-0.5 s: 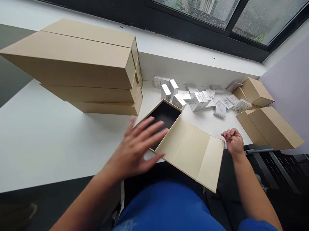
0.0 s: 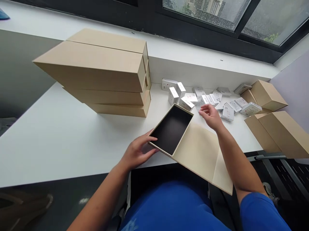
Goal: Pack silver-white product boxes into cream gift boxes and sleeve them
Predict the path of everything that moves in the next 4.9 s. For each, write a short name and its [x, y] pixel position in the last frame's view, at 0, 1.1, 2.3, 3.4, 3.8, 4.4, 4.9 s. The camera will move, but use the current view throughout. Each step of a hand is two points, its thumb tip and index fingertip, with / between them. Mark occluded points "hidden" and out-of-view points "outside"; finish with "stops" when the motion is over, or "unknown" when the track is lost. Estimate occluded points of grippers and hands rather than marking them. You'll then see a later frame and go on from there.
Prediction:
cream gift box with hinged lid: [180, 136] [193, 146] [193, 146] [193, 146] [189, 140] [188, 141] [191, 144]
silver-white product box: [173, 96] [173, 95] [165, 116] [179, 139] [177, 142] [174, 149] hidden
bunch of silver-white product boxes: [186, 104] [207, 108] [179, 116] [186, 133] [178, 138] [175, 147] [181, 150]
left hand: [157, 148]/[156, 140] [177, 105]/[169, 94] [180, 128]/[182, 120] [179, 120]/[191, 134] [167, 170]/[173, 132] [173, 167]/[173, 137] [173, 173]/[175, 138]
right hand: [199, 111]/[202, 109] [205, 110]/[211, 109] [161, 127]/[179, 117] [186, 152]/[178, 113] [178, 152]/[175, 123] [171, 156]/[172, 130] [199, 113]/[200, 103]

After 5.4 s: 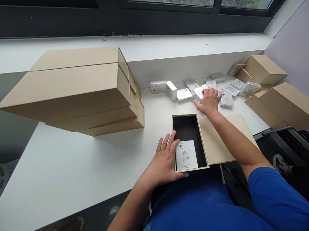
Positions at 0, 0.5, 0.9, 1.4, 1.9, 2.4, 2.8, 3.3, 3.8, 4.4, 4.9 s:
bunch of silver-white product boxes: [199, 94] [199, 100] [200, 119] [189, 126] [184, 129] [185, 130] [184, 132] [184, 133] [185, 130] [187, 131] [184, 130]
left hand: [187, 177]/[181, 141] [186, 176]/[181, 141] [189, 174]/[180, 136] [183, 152]/[169, 121] [177, 139]/[172, 124] [177, 134]/[172, 122] [180, 137]/[176, 123] [178, 136]/[177, 122] [178, 135]/[178, 121] [182, 137]/[176, 132] [177, 134]/[174, 136]
right hand: [195, 101]/[201, 94] [202, 107]/[201, 97] [202, 125]/[208, 120] [193, 135]/[190, 124] [190, 131]/[183, 124] [196, 134]/[182, 122] [192, 133]/[179, 128] [187, 145]/[176, 128] [182, 137]/[177, 128] [186, 139]/[176, 130] [182, 140]/[178, 122]

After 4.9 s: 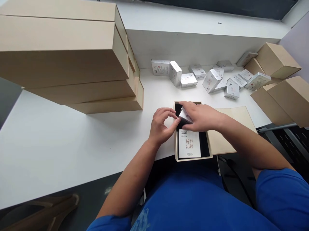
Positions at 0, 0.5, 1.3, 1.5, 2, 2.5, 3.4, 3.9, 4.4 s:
left hand: [178, 118]/[176, 120] [173, 115]/[173, 117] [175, 118]/[176, 119] [176, 118]/[176, 119] [176, 118]/[176, 118] [177, 118]/[176, 118] [177, 120]/[176, 118] [176, 120]/[172, 112] [162, 124]/[160, 105]
right hand: [183, 126]/[181, 107] [195, 119]/[186, 110] [181, 120]/[183, 115] [190, 123]/[185, 110] [190, 121]/[184, 109] [196, 129]/[183, 107] [215, 117]/[213, 98] [253, 133]/[250, 131] [220, 127]/[229, 130]

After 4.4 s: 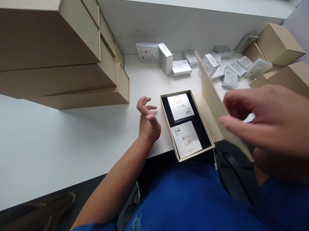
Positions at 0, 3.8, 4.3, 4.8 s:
cream gift box with hinged lid: [194, 124] outside stops
silver-white product box: [230, 78] [230, 78] [230, 76] [222, 74]
left hand: [148, 120]/[148, 97] [172, 67]/[163, 17] [191, 98]/[183, 85] [193, 97]/[182, 79]
right hand: [216, 121]/[227, 124] [218, 100]/[225, 95] [219, 82]/[236, 72] [224, 79]/[227, 74]

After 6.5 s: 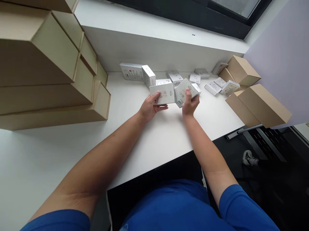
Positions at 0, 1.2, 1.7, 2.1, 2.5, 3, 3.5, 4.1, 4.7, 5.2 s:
silver-white product box: [162, 94] [164, 97] [166, 101] [170, 103] [170, 106] [173, 105] [170, 104] [167, 105] stops
pair of silver-white product boxes: [185, 92] [167, 94] [167, 98] [169, 99] [170, 102] [173, 101] [171, 100] [168, 99] stops
cream gift box with hinged lid: [265, 105] [265, 105] [265, 105] [265, 105] [265, 105] [265, 105] [251, 108] [188, 132] [189, 125] [191, 133]
left hand: [161, 91]/[164, 94] [169, 103]/[160, 91] [173, 112]/[159, 89] [173, 111]/[159, 96] [173, 115]/[165, 100] [172, 113]/[168, 101] [171, 112]/[161, 101] [168, 104]/[162, 97] [172, 125]/[161, 132] [170, 129]/[160, 141]
right hand: [188, 89]/[187, 89] [171, 92]/[174, 91] [171, 92]/[175, 91] [175, 92]/[173, 93] [176, 97]/[174, 98] [268, 103]/[283, 99] [256, 116]/[265, 99] [201, 152]/[194, 119] [194, 143]/[200, 117] [201, 143]/[197, 120]

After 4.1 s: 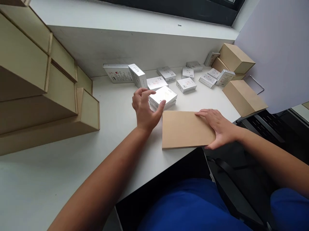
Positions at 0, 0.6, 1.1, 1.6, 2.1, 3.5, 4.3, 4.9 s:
silver-white product box: [163, 102] [163, 102] [163, 102] [163, 102] [163, 102] [163, 102] [159, 106] [185, 110]
pair of silver-white product boxes: [163, 97] [163, 97] [163, 97] [163, 97] [163, 97] [163, 97] [158, 102] [189, 103]
cream gift box with hinged lid: [189, 129] [189, 122] [193, 130] [188, 136] [187, 137] [193, 135] [190, 135] [182, 127]
left hand: [163, 102]/[155, 95] [171, 125]/[161, 133] [170, 129]/[162, 143] [169, 130]/[164, 127] [172, 142]/[168, 122] [183, 159]/[176, 144] [182, 153]/[175, 149] [182, 149]/[189, 147]
right hand: [206, 147]/[194, 114] [197, 139]/[200, 112] [204, 138]/[197, 115] [209, 158]/[195, 121] [205, 156]/[194, 124] [256, 117]/[240, 118] [161, 115]/[158, 101] [183, 115]/[189, 88]

